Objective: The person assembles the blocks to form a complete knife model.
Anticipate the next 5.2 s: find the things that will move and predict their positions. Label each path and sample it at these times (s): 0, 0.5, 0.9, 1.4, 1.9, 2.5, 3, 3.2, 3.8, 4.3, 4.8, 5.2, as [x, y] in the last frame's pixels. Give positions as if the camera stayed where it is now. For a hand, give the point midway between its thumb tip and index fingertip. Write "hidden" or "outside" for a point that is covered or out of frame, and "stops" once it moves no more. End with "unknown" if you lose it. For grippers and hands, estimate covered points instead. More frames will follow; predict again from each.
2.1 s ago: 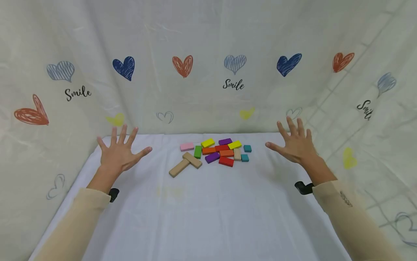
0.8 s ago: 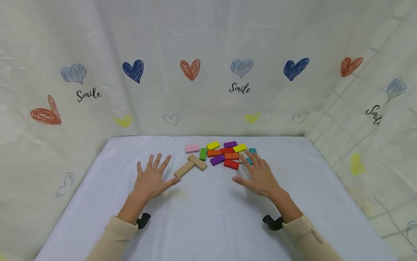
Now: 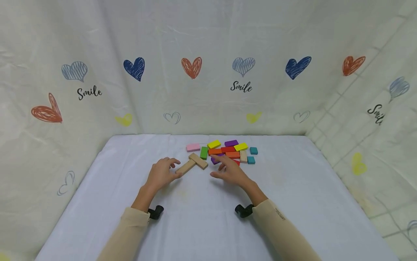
long plain wooden block: [199, 161] [198, 161] [199, 161] [200, 161] [203, 162] [209, 172] [210, 174] [210, 174] [208, 172] stops
right hand: [216, 166] [209, 162] [207, 163] [209, 162] [214, 163] [222, 173] [222, 175] [222, 174] [220, 172] [219, 170] stops

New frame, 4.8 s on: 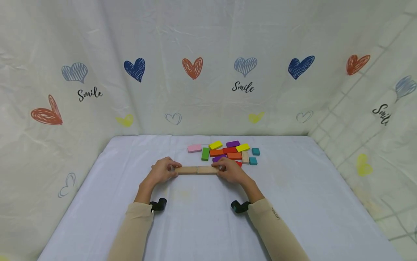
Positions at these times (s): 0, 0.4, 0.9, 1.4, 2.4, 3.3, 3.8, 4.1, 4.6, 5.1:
red block: [238, 164] [238, 164] [238, 164] [234, 164] [231, 169] [226, 170] stops
right hand: [219, 170] [219, 170] [219, 170] [241, 162] [240, 169] [237, 171] [236, 170] [236, 170] [236, 170] [240, 166]

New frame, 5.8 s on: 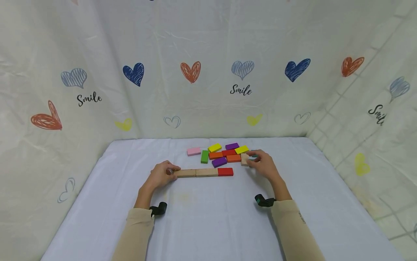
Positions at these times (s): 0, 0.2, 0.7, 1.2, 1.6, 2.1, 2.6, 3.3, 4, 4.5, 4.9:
orange block: [233, 158] [233, 158] [233, 158] [234, 159] [235, 160] [241, 165] [245, 171] [242, 172] stops
right hand: [252, 157] [251, 157] [244, 158] [241, 160] [243, 160] [250, 166] [253, 172] [249, 172] [248, 172] [250, 161] [241, 158]

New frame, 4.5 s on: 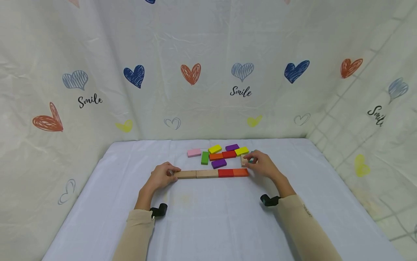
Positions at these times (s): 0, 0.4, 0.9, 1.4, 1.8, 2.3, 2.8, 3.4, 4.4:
purple block: [219, 164] [219, 164] [219, 164] [219, 163] [220, 163] [225, 162] [238, 160] [252, 166] [257, 172]
right hand: [250, 162] [242, 159] [230, 161] [227, 163] [228, 163] [233, 161] [247, 161] [262, 167] [267, 172]

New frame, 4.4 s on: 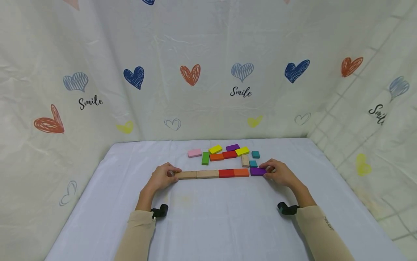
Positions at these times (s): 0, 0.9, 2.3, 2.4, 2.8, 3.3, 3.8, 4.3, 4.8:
red block: [230, 154] [230, 154] [230, 154] [230, 154] [230, 156] [231, 157] [230, 160] [219, 179] [215, 182]
right hand: [268, 172] [265, 171] [238, 156] [237, 156] [237, 157] [237, 158] [237, 162] [226, 180] [221, 183]

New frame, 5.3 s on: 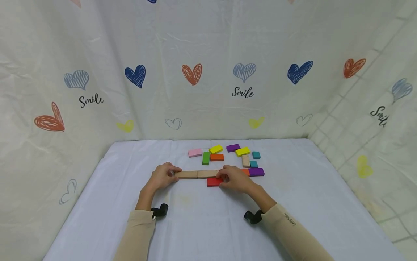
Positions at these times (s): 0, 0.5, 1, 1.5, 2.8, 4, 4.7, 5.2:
short plain wooden block: [246, 161] [246, 161] [246, 161] hidden [246, 161] [242, 161] [242, 160] [237, 175]
right hand: [223, 184] [222, 182] [222, 182] [229, 169] [250, 159] [249, 161] [251, 162] [245, 176]

